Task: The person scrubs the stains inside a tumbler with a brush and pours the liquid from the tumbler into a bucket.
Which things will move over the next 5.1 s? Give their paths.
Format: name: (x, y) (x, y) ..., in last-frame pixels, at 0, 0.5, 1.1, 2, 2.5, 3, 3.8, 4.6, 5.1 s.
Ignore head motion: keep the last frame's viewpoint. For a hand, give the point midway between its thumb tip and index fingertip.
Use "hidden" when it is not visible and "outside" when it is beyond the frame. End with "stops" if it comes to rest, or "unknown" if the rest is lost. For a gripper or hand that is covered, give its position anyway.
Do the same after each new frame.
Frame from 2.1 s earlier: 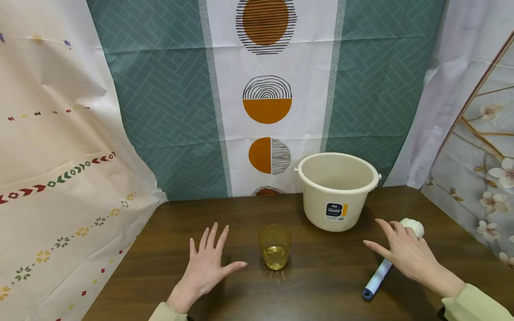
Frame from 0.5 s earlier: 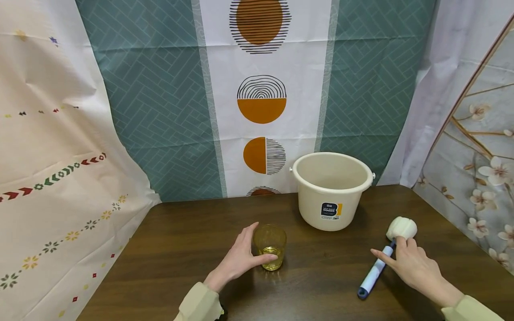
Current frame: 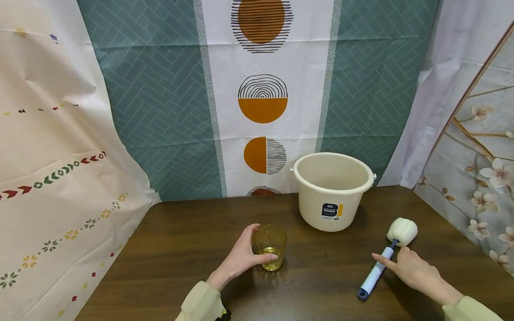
sponge brush with blue handle: (385, 255) (385, 255) (385, 255) (388, 255) hidden hidden (399, 208) (372, 208) (358, 212)
right hand: (387, 260) (384, 262) (378, 267) (386, 263) unknown

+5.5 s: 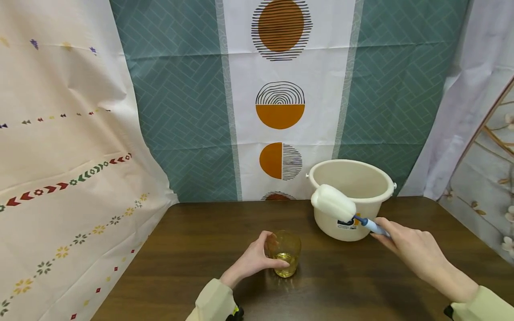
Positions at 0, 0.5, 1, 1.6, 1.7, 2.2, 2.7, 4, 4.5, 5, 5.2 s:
sponge brush with blue handle: (370, 225) (363, 225) (358, 220) (349, 217) (346, 216) (338, 217) (329, 216) (310, 218) (303, 218) (301, 222) (299, 223)
right hand: (372, 233) (365, 228) (359, 221) (347, 219) (343, 219) (338, 221) (331, 214) (312, 217) (303, 215) stops

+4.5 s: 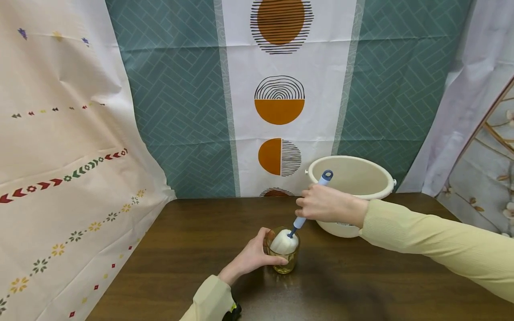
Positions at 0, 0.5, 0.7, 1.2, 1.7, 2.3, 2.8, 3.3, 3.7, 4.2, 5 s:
right hand: (303, 212) (302, 214) (300, 215) (297, 216) (300, 217) (303, 210) (303, 208) (309, 205) (310, 204) (310, 211) (309, 208)

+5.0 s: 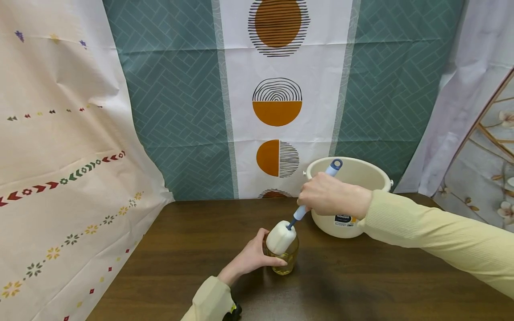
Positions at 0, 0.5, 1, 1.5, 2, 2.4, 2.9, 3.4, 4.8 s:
sponge brush with blue handle: (303, 209) (304, 208) (308, 206) (310, 207) (312, 209) (312, 210) (306, 212) (302, 217) (297, 222)
right hand: (307, 209) (309, 207) (312, 206) (315, 206) (317, 209) (317, 210) (310, 212) (305, 216) (300, 216)

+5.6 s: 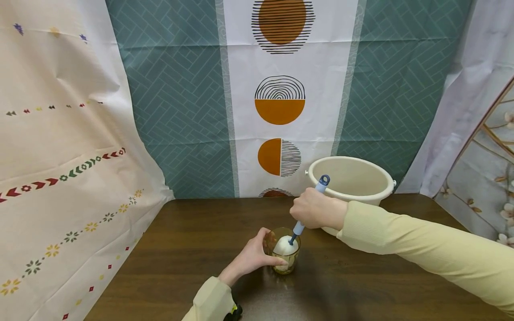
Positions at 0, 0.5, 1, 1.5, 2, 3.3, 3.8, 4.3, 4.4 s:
sponge brush with blue handle: (300, 224) (300, 223) (299, 221) (303, 220) (302, 218) (309, 213) stops
right hand: (303, 218) (302, 217) (300, 212) (303, 218) (304, 217) (311, 207) (313, 211) stops

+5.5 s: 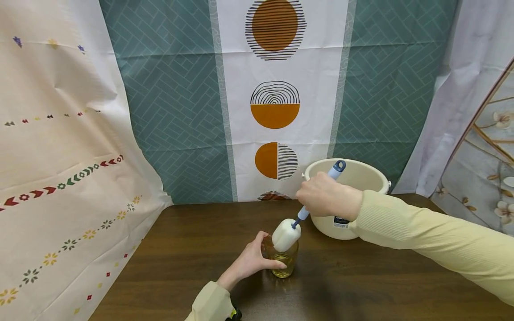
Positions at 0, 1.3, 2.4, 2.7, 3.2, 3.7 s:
sponge brush with blue handle: (307, 209) (308, 214) (298, 217) (296, 220) (296, 225) (296, 225)
right hand: (308, 205) (308, 213) (298, 214) stops

